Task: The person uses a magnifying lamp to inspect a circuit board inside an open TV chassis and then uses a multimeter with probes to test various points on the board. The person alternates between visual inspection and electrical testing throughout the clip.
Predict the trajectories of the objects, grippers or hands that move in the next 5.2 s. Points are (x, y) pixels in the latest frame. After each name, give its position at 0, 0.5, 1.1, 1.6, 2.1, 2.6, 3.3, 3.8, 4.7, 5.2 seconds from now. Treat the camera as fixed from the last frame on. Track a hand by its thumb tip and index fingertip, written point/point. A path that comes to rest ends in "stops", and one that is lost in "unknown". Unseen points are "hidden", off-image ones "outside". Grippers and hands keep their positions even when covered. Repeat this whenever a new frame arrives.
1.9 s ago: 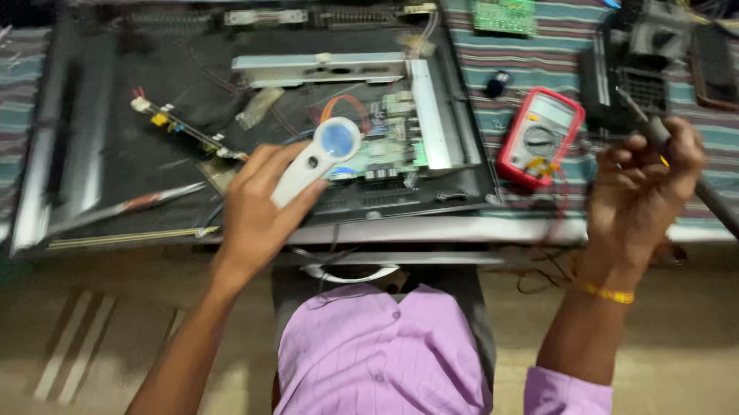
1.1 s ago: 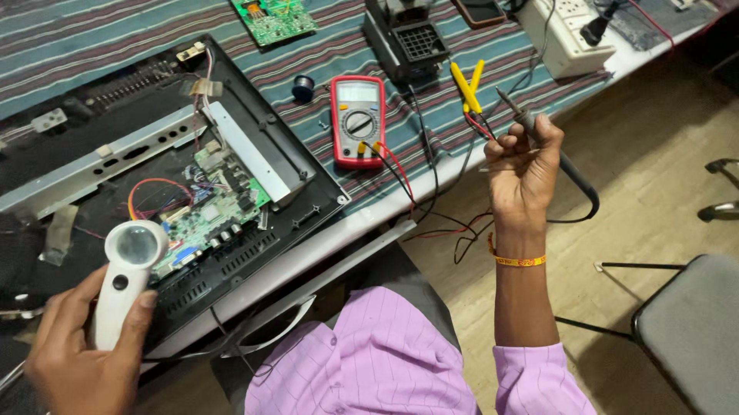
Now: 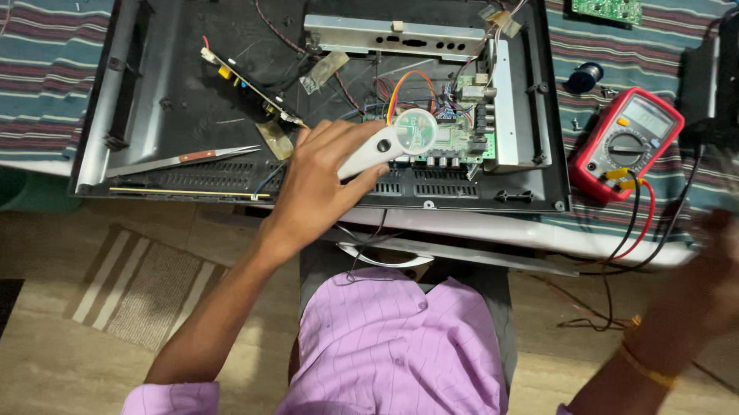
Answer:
grey soldering iron: hidden (543, 154) (529, 145) (517, 147) (506, 150) (502, 155) (501, 157) (495, 166) (495, 169) (502, 155)
right hand: (691, 229)/(699, 228) (481, 145)/(488, 136) (478, 138)/(485, 135) (465, 144)/(472, 131) (454, 150)/(461, 134) (448, 149)/(457, 136) (446, 150)/(456, 136) (439, 155)/(450, 141) (438, 153)/(450, 143) (451, 145)/(463, 134)

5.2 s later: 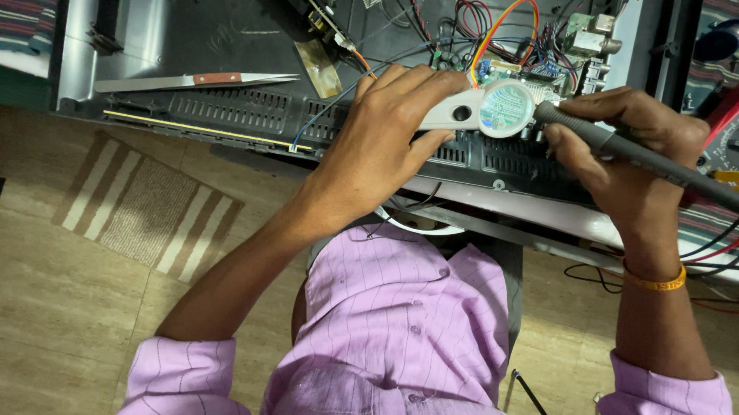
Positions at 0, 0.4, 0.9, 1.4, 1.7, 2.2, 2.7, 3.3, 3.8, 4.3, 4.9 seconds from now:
white handheld magnifier: (470, 112) (469, 111) (469, 109) (467, 108) (466, 108) (467, 111) (469, 109) (469, 111) (478, 91) (640, 224) (662, 223)
grey soldering iron: (621, 146) (612, 156) (609, 155) (616, 147) (640, 141) (643, 141) (644, 135) outside outside outside outside
left hand: (447, 136)/(465, 82) (446, 136)/(464, 80) (444, 134)/(464, 78) (444, 133)/(461, 74) (444, 135)/(463, 75) (446, 135)/(461, 80) (449, 135)/(462, 79) (447, 140)/(463, 80) (432, 121)/(414, 69) (536, 219)/(552, 183) (574, 233)/(590, 197)
right hand: (551, 122)/(572, 110) (538, 128)/(561, 116) (536, 131)/(557, 110) (556, 122)/(575, 112) (583, 118)/(602, 111) (589, 113)/(606, 110) (596, 114)/(616, 117) outside outside outside outside

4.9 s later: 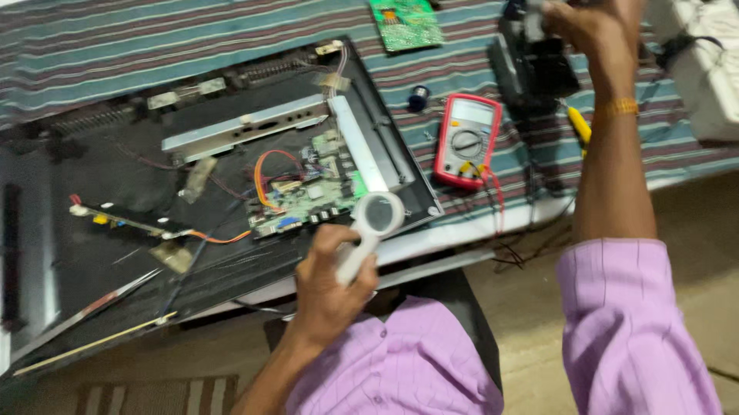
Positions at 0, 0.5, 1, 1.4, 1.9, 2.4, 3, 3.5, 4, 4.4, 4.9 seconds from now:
white handheld magnifier: (366, 237) (371, 228) (439, 228) (523, 135) (516, 141) (509, 148) stops
grey soldering iron: (563, 15) (531, 24) (531, 24) hidden hidden hidden hidden hidden hidden hidden hidden
yellow probe with red lead: (595, 132) (595, 132) (595, 132) (595, 132) (595, 132) (595, 132) (595, 132) (595, 132) (595, 132) (595, 132) outside
yellow probe with black lead: (581, 127) (581, 127) (581, 127) (581, 127) (581, 127) (581, 127) (581, 127) (581, 127) (581, 127) (581, 127) outside
left hand: (372, 260)/(355, 236) (393, 256)/(368, 227) (466, 281)/(456, 215) (406, 320)/(403, 300) (262, 316)/(261, 313) (300, 334)/(297, 323) (403, 342)/(401, 331) (497, 294)/(492, 259) (571, 241)/(596, 284) (444, 195)/(470, 248) (505, 327)/(491, 309)
right hand: outside (444, 225)/(444, 200) (459, 250)/(472, 219) (530, 158)/(537, 161) (424, 241)/(430, 235) (342, 331)/(336, 319) (510, 258)/(516, 262) (555, 244)/(560, 247) (643, 200)/(631, 188) (587, 211)/(604, 194) outside

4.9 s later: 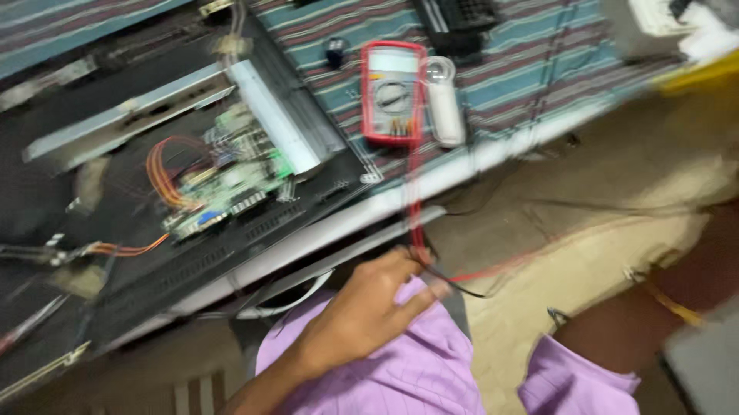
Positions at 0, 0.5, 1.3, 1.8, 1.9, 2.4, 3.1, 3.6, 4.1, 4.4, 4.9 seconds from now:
yellow probe with red lead: (699, 78) (381, 267) (125, 263) (131, 280) (131, 280) (124, 282) (118, 284) stops
yellow probe with black lead: (710, 74) (359, 263) (323, 95) (324, 149) (316, 146) (271, 160) (255, 165) stops
left hand: (442, 288)/(431, 269) (391, 285)/(361, 227) (113, 266)/(93, 250) (121, 268)/(103, 267) (120, 266)/(103, 266) (115, 268)/(101, 267) stops

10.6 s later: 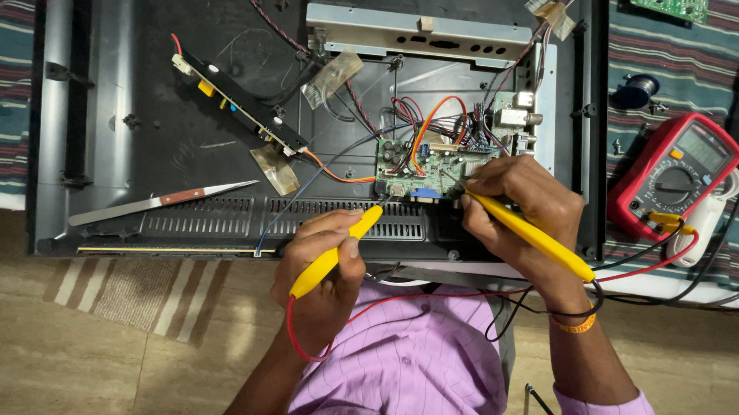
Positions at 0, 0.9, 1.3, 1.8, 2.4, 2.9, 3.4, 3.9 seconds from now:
yellow probe with red lead: (336, 252) (336, 251) (336, 252) (336, 253) (337, 252) (339, 253) (338, 262) (452, 410)
yellow probe with black lead: (531, 235) (525, 238) (528, 236) (527, 237) (527, 237) (531, 233) (572, 257) outside
left hand: (354, 239)/(339, 234) (354, 239)/(337, 233) (354, 238)/(337, 231) (353, 239)/(338, 233) (354, 241)/(339, 235) (356, 242)/(339, 235) (355, 259)/(342, 245) (457, 405)/(476, 377)
right hand: (470, 196)/(481, 189) (468, 198)/(478, 193) (464, 198)/(477, 192) (463, 198)/(476, 193) (466, 198)/(471, 192) (466, 199)/(479, 194) (518, 196)/(537, 194) outside/(489, 389)

